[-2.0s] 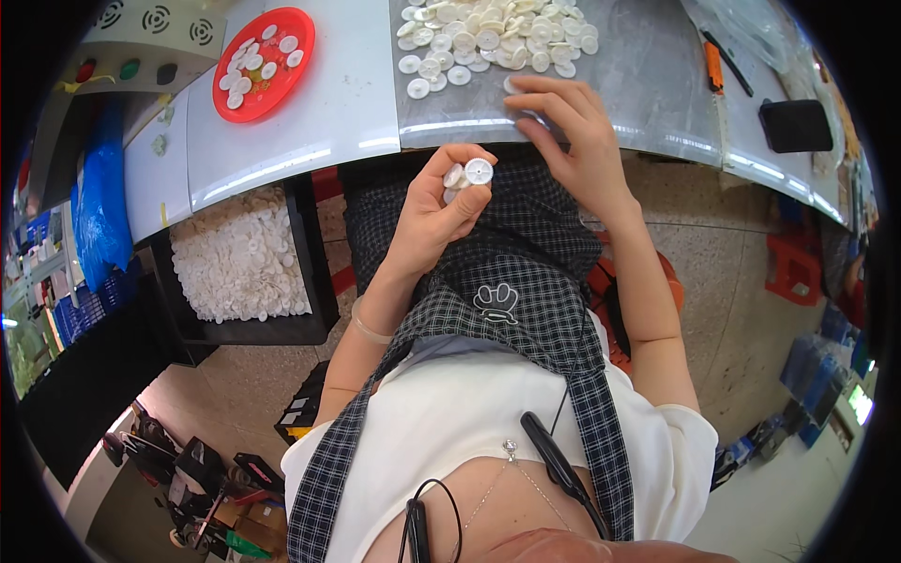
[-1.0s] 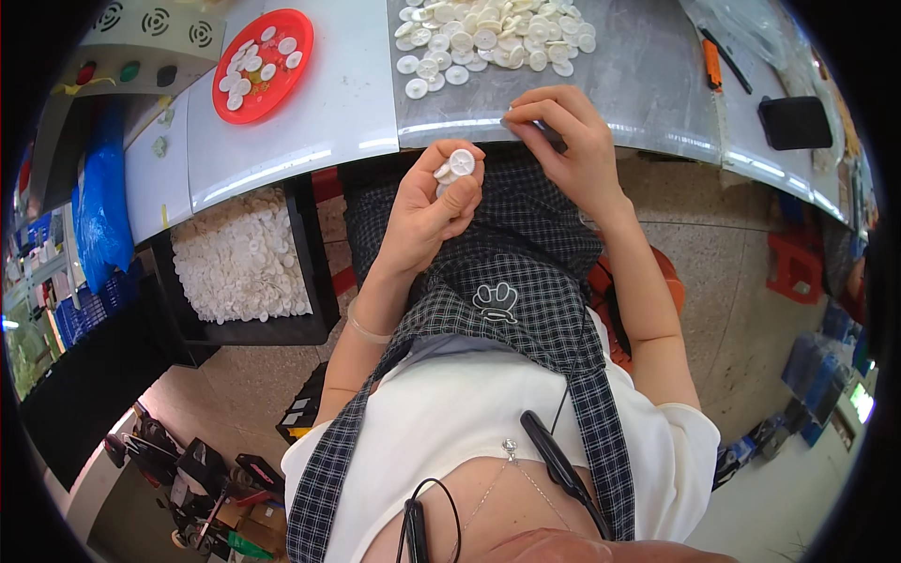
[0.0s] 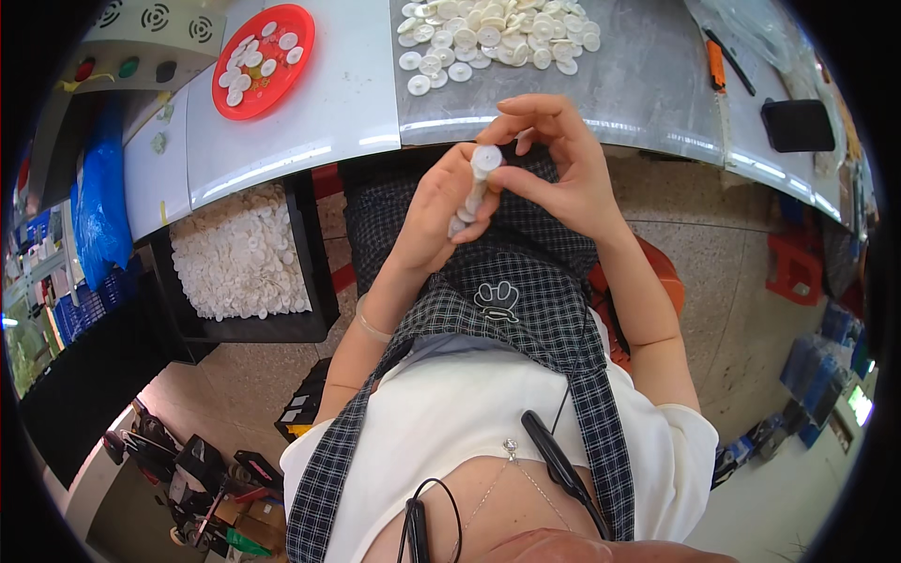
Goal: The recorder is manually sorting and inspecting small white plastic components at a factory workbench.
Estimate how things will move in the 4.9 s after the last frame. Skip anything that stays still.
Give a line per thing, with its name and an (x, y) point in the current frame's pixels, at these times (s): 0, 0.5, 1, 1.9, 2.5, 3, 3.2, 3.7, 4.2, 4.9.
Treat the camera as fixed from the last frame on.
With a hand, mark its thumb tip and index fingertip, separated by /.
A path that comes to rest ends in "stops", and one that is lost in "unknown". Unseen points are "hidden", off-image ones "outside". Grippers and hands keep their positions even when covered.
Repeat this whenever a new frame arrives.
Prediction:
bunch of white plastic discs: (470, 201) (459, 194) (445, 193) (454, 180) (452, 200) (474, 206) (465, 206) (479, 208) (471, 209) (466, 213)
white plastic disc: hidden (539, 60) (539, 75) (530, 83) (511, 129) (496, 168) (487, 167) hidden hidden hidden
white plastic disc: hidden hidden hidden (516, 67) (513, 102) (513, 102) (512, 105) (498, 181) (488, 177) hidden
white plastic disc: (567, 65) (567, 65) (567, 65) (567, 65) (567, 65) (567, 65) (567, 65) (567, 65) (560, 98) (548, 146)
left hand: (472, 164)/(501, 163) (445, 156)/(488, 158) (432, 140)/(460, 160) (471, 185)/(485, 171) (467, 164)/(485, 161) (466, 149)/(514, 174) (461, 149)/(510, 170) (474, 159)/(514, 166) (459, 156)/(510, 178) (468, 154)/(497, 180)
right hand: (497, 175)/(500, 111) (537, 104)/(537, 73) (530, 88)/(530, 70) (514, 110)/(515, 85) (527, 144)/(529, 130) (512, 142)/(507, 114) (525, 142)/(515, 121) (509, 167)/(510, 137) (553, 104)/(548, 71) (547, 154)/(545, 132)

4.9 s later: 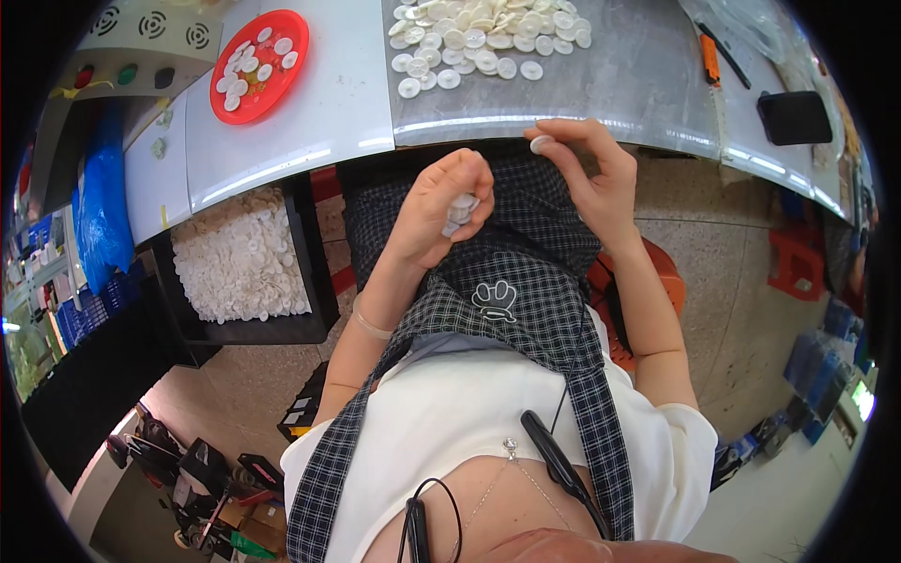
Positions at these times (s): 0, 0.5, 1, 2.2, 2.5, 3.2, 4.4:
bunch of white plastic discs: (460, 213) (465, 206) (463, 198) (444, 197) (450, 193) (452, 192) (456, 187)
white plastic disc: (541, 144) (484, 165) (478, 165) hidden hidden hidden hidden
white plastic disc: (531, 70) (528, 70) (516, 148) hidden hidden hidden hidden
white plastic disc: (507, 68) (507, 68) (507, 68) (462, 105) (469, 145) (470, 163) hidden
white plastic disc: hidden hidden hidden (475, 68) (475, 68) (479, 99) (462, 148)
left hand: (461, 154)/(490, 178) (454, 149)/(508, 169) (447, 145)/(500, 160) (431, 150)/(463, 176) (434, 145)/(481, 155) (453, 167)/(475, 156) (452, 146)/(480, 140)
right hand: (540, 152)/(537, 130) (531, 114)/(524, 79) (522, 150)/(520, 125) (470, 125)/(467, 107) (477, 158)/(478, 110) (489, 110)/(483, 94) (507, 128)/(496, 97)

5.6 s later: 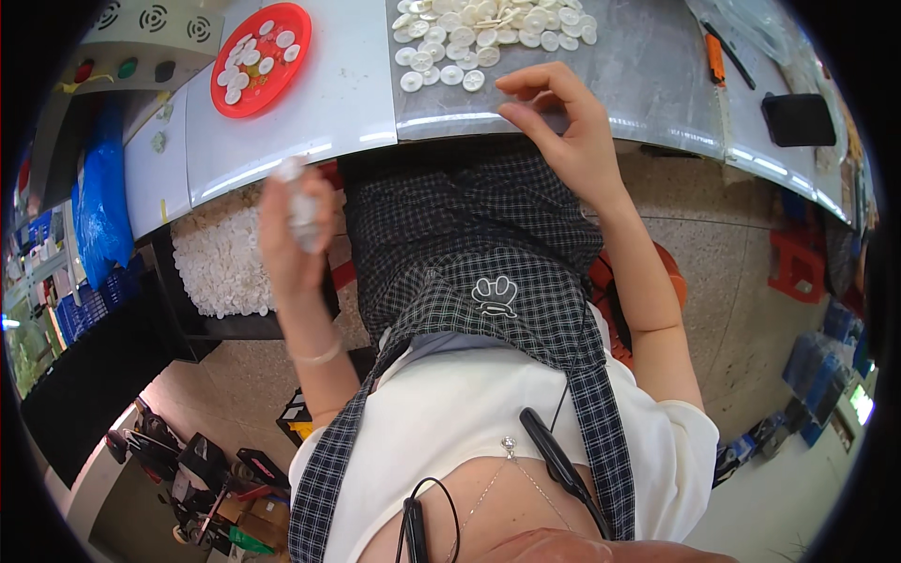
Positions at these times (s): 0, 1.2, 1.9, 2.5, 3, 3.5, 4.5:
white plastic disc: (473, 80) hidden (435, 149) (460, 159) hidden hidden hidden
white plastic disc: hidden hidden hidden (497, 98) (485, 119) (461, 167) hidden
white plastic disc: hidden hidden hidden (473, 84) (473, 84) (466, 93) (471, 162)
left hand: (270, 182)/(305, 160) (446, 153)/(451, 140) (414, 144)/(463, 138) (419, 151)/(487, 151) (463, 161)/(491, 156) (448, 178)/(478, 151) (442, 156)/(477, 147)
right hand: (508, 115)/(504, 89) (445, 105)/(429, 89) (443, 125)/(429, 106) (505, 122)/(509, 101) (488, 123)/(489, 106) (482, 131)/(476, 106) (516, 121)/(507, 98)

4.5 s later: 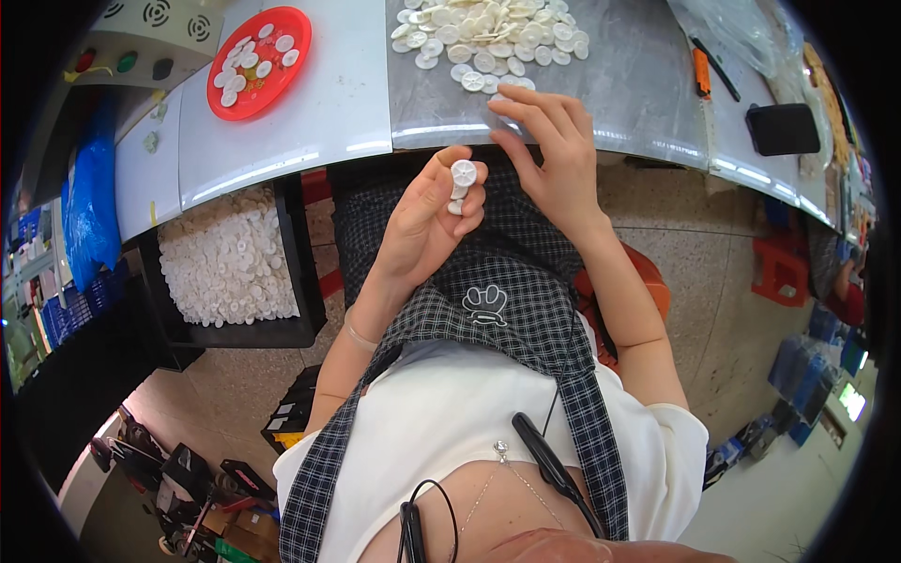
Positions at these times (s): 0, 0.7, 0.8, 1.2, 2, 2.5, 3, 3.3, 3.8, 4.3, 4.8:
bunch of white plastic discs: (459, 190) (467, 197) (465, 198) (461, 194) (477, 186) (477, 197) (464, 194) (467, 193) (467, 192) (467, 187) (465, 194)
white plastic disc: (498, 101) (476, 176) (472, 175) (464, 173) hidden hidden hidden hidden hidden hidden hidden
white plastic disc: hidden (525, 85) (523, 87) (502, 110) (510, 128) (493, 168) (471, 168) hidden hidden hidden hidden
white plastic disc: hidden hidden hidden hidden (492, 119) (492, 119) (486, 124) (475, 166) (474, 172) hidden hidden
white plastic disc: hidden (504, 90) (504, 90) (504, 90) (504, 90) (504, 90) (504, 90) (504, 90) (503, 112) (501, 133) (475, 172)
white plastic disc: (489, 83) (489, 83) (489, 83) (489, 83) (489, 83) (489, 83) (489, 83) (489, 83) (485, 108) stops
left hand: (435, 166)/(468, 157) (453, 167)/(481, 169) (450, 166)/(481, 167) (434, 162)/(481, 157) (472, 152)/(505, 158) (460, 158)/(504, 168) (439, 159)/(491, 168) (442, 154)/(491, 163) (447, 163)/(496, 165) (444, 161)/(494, 162) (441, 166)/(489, 163)
right hand: (506, 132)/(499, 110) (508, 142)/(499, 114) (516, 127)/(508, 100) (512, 146)/(513, 122) (517, 128)/(520, 109) (505, 154)/(502, 127) (499, 138)/(494, 124) (488, 175)/(488, 133) (504, 120)/(502, 100) (505, 146)/(505, 120) (493, 134)/(481, 106)

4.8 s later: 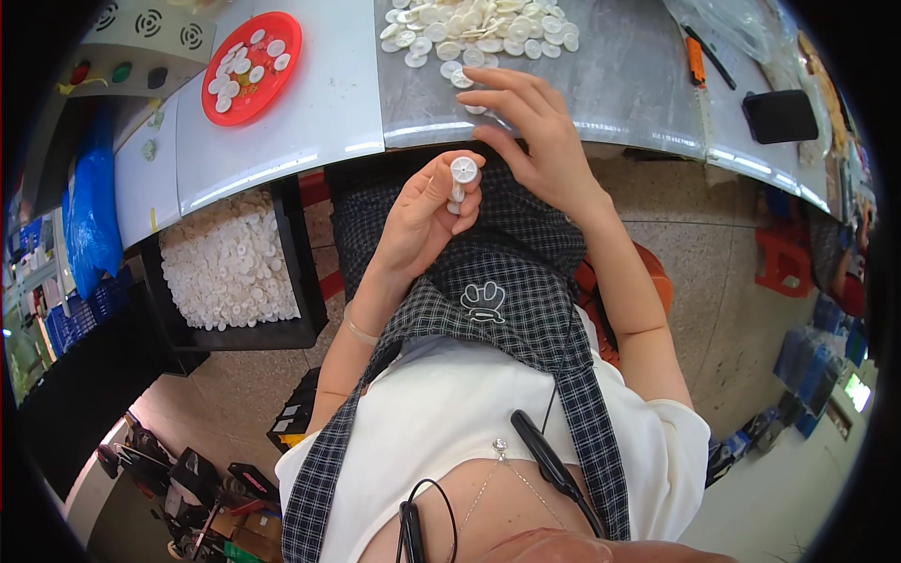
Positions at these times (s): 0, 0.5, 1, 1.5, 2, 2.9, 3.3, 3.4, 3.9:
bunch of white plastic discs: (458, 191) (456, 190) (457, 195) (453, 191) (463, 199) (442, 194) (451, 207) (452, 203) (445, 208)
white plastic disc: (476, 106) (472, 137) (468, 170) (463, 170) hidden hidden hidden hidden hidden
white plastic disc: (462, 79) (462, 79) (458, 115) (485, 142) (470, 173) hidden hidden hidden hidden
white plastic disc: hidden hidden hidden hidden hidden (515, 88) (519, 90) (494, 130) (460, 169)
left hand: (433, 164)/(481, 159) (436, 160)/(473, 157) (441, 157)/(480, 169) (438, 158)/(474, 168) (447, 166)/(494, 169) (434, 150)/(464, 164) (452, 164)/(486, 165) (452, 157)/(491, 160) (429, 162)/(491, 166)
right hand: (484, 131)/(471, 103) (500, 145)/(497, 131) (478, 129)/(464, 115) (481, 158)/(483, 120) (522, 112)/(524, 73) (527, 110)/(528, 89) (519, 113)/(525, 85) (504, 145)/(508, 109) (486, 126)/(482, 110)

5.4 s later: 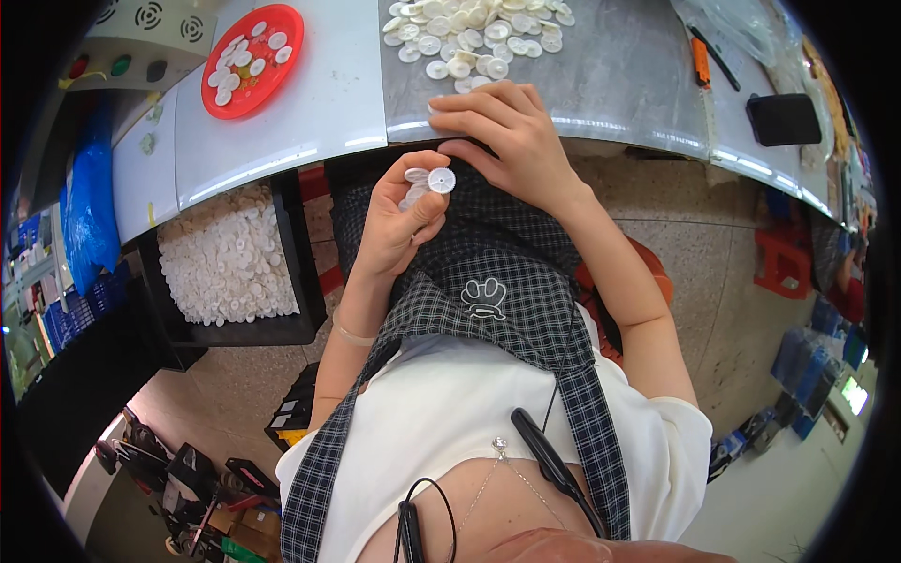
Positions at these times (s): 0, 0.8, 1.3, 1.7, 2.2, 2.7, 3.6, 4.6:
bunch of white plastic discs: (421, 187) (435, 175) (433, 171) (440, 174) (447, 170) (445, 172) (461, 202) (461, 200)
white plastic disc: (435, 107) (455, 163) (450, 160) (460, 166) hidden hidden hidden hidden
white plastic disc: hidden (506, 89) (505, 121) (489, 154) (478, 158) (466, 164) hidden hidden
white plastic disc: hidden (482, 85) (482, 85) (482, 85) (482, 85) (476, 90) (472, 168) hidden
white plastic disc: hidden (464, 85) (464, 85) (464, 85) (464, 85) (464, 85) (464, 85) (471, 170)
left hand: (436, 194)/(446, 160) (458, 177)/(457, 152) (452, 173)/(451, 147) (460, 178)/(457, 152) (477, 180)/(469, 147) (468, 179)/(466, 146) (445, 159)/(494, 183) (448, 155)/(488, 168)
right hand: (454, 144)/(444, 122) (498, 154)/(490, 145) (514, 142)/(507, 125) (500, 153)/(496, 138) (494, 154)/(488, 142) (493, 110)/(488, 92) (483, 155)/(480, 125) (482, 155)/(478, 131)

